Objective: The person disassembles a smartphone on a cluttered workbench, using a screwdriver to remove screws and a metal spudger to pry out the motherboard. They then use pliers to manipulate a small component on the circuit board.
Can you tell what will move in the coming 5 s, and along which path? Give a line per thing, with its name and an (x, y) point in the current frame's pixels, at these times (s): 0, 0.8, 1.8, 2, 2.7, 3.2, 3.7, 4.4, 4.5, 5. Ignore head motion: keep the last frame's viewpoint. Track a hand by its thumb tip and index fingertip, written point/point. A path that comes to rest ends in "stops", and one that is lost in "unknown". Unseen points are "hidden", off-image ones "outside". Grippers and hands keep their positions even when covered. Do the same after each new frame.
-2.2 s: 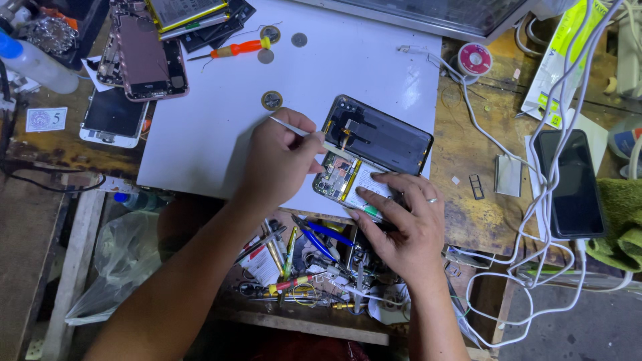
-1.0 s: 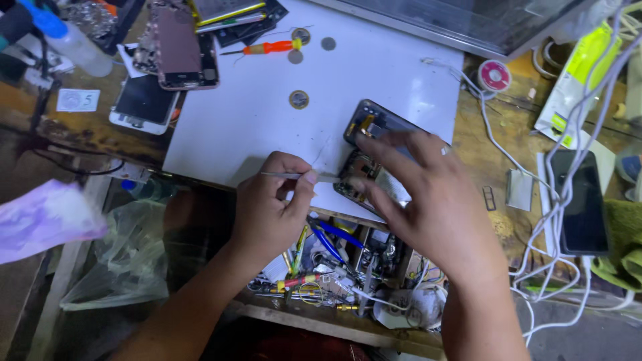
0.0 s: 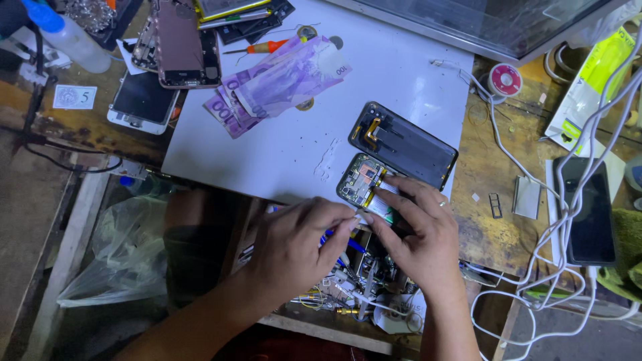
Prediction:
flat metal spudger: (336, 222) (352, 225) (354, 221) (354, 220) (352, 217) (339, 218) (320, 213) (307, 224) stops
phone motherboard with copper shield: (360, 180) (360, 180) (360, 180) (360, 180) (360, 180) (358, 176) (358, 175) (359, 174) (362, 171) (401, 150)
left hand: (353, 222)/(346, 213) (356, 250)/(363, 227) (358, 258)/(359, 219) (357, 256)/(357, 217) (350, 255)/(354, 215) (342, 253)/(352, 218) (328, 229)/(333, 209) (326, 215)/(330, 199) stops
right hand: (371, 217)/(381, 191) (376, 220)/(380, 189) (371, 215)/(374, 191) (370, 215)/(372, 184) (365, 218)/(368, 188) (360, 216)/(379, 183) (355, 206)/(377, 161) (357, 201)/(380, 176) (360, 196)/(379, 169) (411, 159)/(425, 151)

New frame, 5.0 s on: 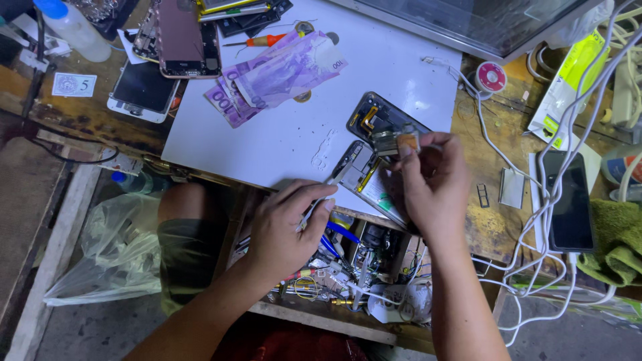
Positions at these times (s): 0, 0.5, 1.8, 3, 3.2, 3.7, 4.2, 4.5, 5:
flat metal spudger: (306, 214) (307, 218) hidden (279, 141) stops
phone motherboard with copper shield: (395, 142) (402, 147) (410, 210) (356, 275) (357, 274) (372, 277) (407, 280) (404, 283) (380, 277)
blue-handled cutting pliers: (334, 233) (334, 233) (334, 233) (334, 233) (334, 233) (334, 233) (334, 233) (337, 236) (298, 260)
left hand: (328, 201)/(331, 188) (332, 199)/(337, 185) (332, 191)/(338, 167) (333, 281)/(338, 262) (333, 279)/(338, 262) (316, 262)/(317, 245) (308, 268)/(306, 256) (337, 253)/(338, 227) (296, 284)/(296, 263)
right hand: (405, 149)/(418, 142) (422, 147)/(424, 126) (419, 227)/(431, 200) (351, 291)/(353, 261) (350, 291)/(353, 263) (366, 290)/(366, 263) (425, 282)/(408, 245) (423, 278)/(410, 255) (415, 280)/(378, 248)

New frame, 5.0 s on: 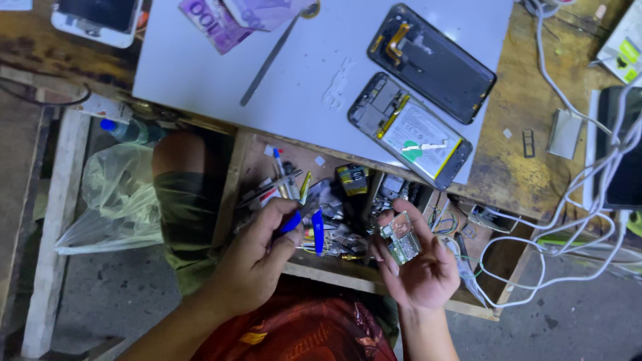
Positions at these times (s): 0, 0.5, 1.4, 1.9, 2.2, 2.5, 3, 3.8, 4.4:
phone motherboard with copper shield: (400, 238) (403, 235) (415, 238) (414, 237) (413, 236) (413, 235) (416, 234) (414, 234) (410, 232)
blue-handled cutting pliers: (305, 218) (317, 252) (367, 237) (366, 234) stops
left hand: (303, 244)/(303, 218) (325, 266)/(334, 228) (373, 270)/(355, 253) (373, 266)/(358, 246) (373, 264)/(355, 245) (371, 265)/(353, 252) (371, 261)/(350, 248) (371, 260)/(349, 244) (368, 262)/(348, 252)
right hand: (443, 244)/(399, 202) (452, 223)/(399, 209) (469, 238)/(417, 205) (470, 238)/(416, 206) (466, 239)/(418, 206) (463, 236)/(416, 204) (467, 233)/(417, 205) (462, 237)/(415, 205) (453, 234)/(411, 205)

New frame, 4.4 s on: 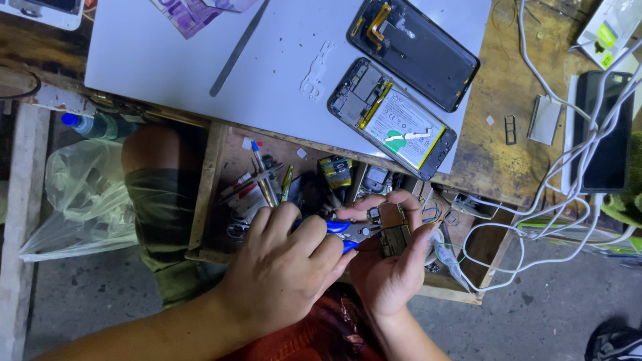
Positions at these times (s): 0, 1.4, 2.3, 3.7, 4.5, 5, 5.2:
phone motherboard with copper shield: (392, 228) (401, 228) (392, 225) (398, 224) (391, 229) (405, 237) (384, 228)
blue-handled cutting pliers: (344, 234) (351, 230) (345, 232) (352, 228) (331, 240) (292, 283) (322, 244)
left hand: (350, 263)/(328, 253) (358, 259)/(337, 239) (349, 255)/(331, 239) (358, 257)/(332, 243) (339, 259)/(327, 237) (302, 295)/(271, 284) (329, 269)/(306, 243)
right hand: (435, 229)/(393, 199) (452, 234)/(403, 197) (442, 222)/(391, 194) (450, 225)/(400, 193) (438, 227)/(378, 203) (453, 242)/(391, 217) (451, 216)/(379, 202)

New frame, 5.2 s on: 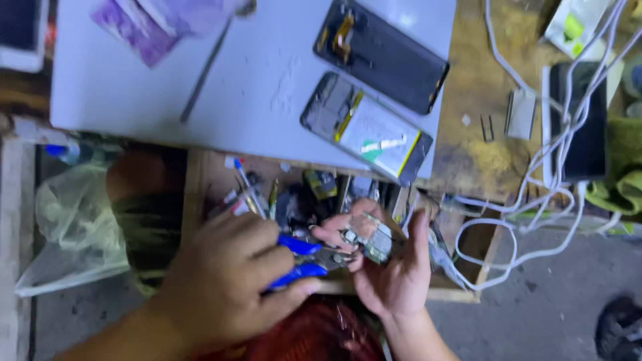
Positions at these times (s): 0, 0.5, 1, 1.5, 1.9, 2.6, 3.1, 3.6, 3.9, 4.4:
phone motherboard with copper shield: (369, 236) (375, 227) (378, 227) (378, 228) (375, 225) (334, 265) (355, 228) (350, 234) (346, 236) (346, 239)
blue-handled cutting pliers: (303, 258) (323, 242) (326, 240) (327, 239) (327, 239) (294, 266) (303, 247) (305, 242) (306, 245) (298, 249)
left hand: (311, 282)/(287, 258) (335, 268)/(305, 264) (338, 268)/(308, 260) (336, 266)/(309, 258) (333, 266)/(308, 263) (296, 292)/(271, 279) (304, 279)/(279, 262) (311, 269)/(286, 253) (307, 273)/(285, 260) (302, 273)/(274, 264)
right hand: (433, 219)/(363, 210) (431, 215)/(373, 194) (433, 221)/(375, 195) (422, 227)/(379, 196) (418, 228)/(376, 196) (331, 269)/(321, 243) (401, 195)/(340, 201) (391, 198)/(329, 210) (379, 202)/(325, 211) (362, 217)/(327, 212)

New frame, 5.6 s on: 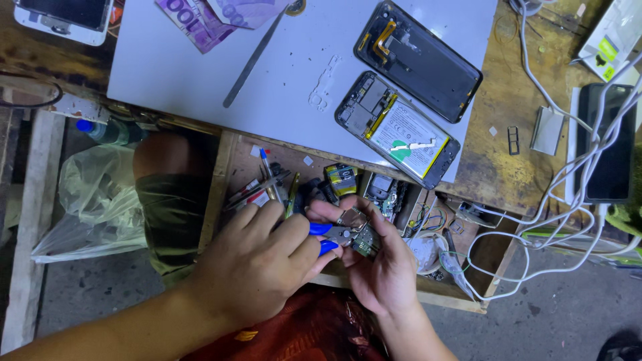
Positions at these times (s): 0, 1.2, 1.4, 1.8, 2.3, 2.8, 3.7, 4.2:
phone motherboard with copper shield: (358, 232) (382, 224) (389, 227) (394, 231) (398, 231) (388, 241) (420, 240) (417, 242)
blue-handled cutting pliers: (324, 237) (318, 235) (334, 237) (350, 235) (352, 236) (337, 256) (367, 249) (369, 243)
left hand: (330, 262)/(305, 251) (329, 260)/(301, 247) (350, 262)/(318, 254) (361, 263)/(329, 255) (362, 266)/(329, 263) (342, 284)/(314, 276) (373, 281)/(346, 265) (378, 277)/(349, 265)
right hand: (380, 213)/(346, 204) (424, 211)/(382, 188) (434, 229)/(397, 187) (438, 245)/(412, 191) (433, 250)/(413, 196) (390, 250)/(382, 222) (452, 252)/(433, 194) (439, 255)/(430, 201)

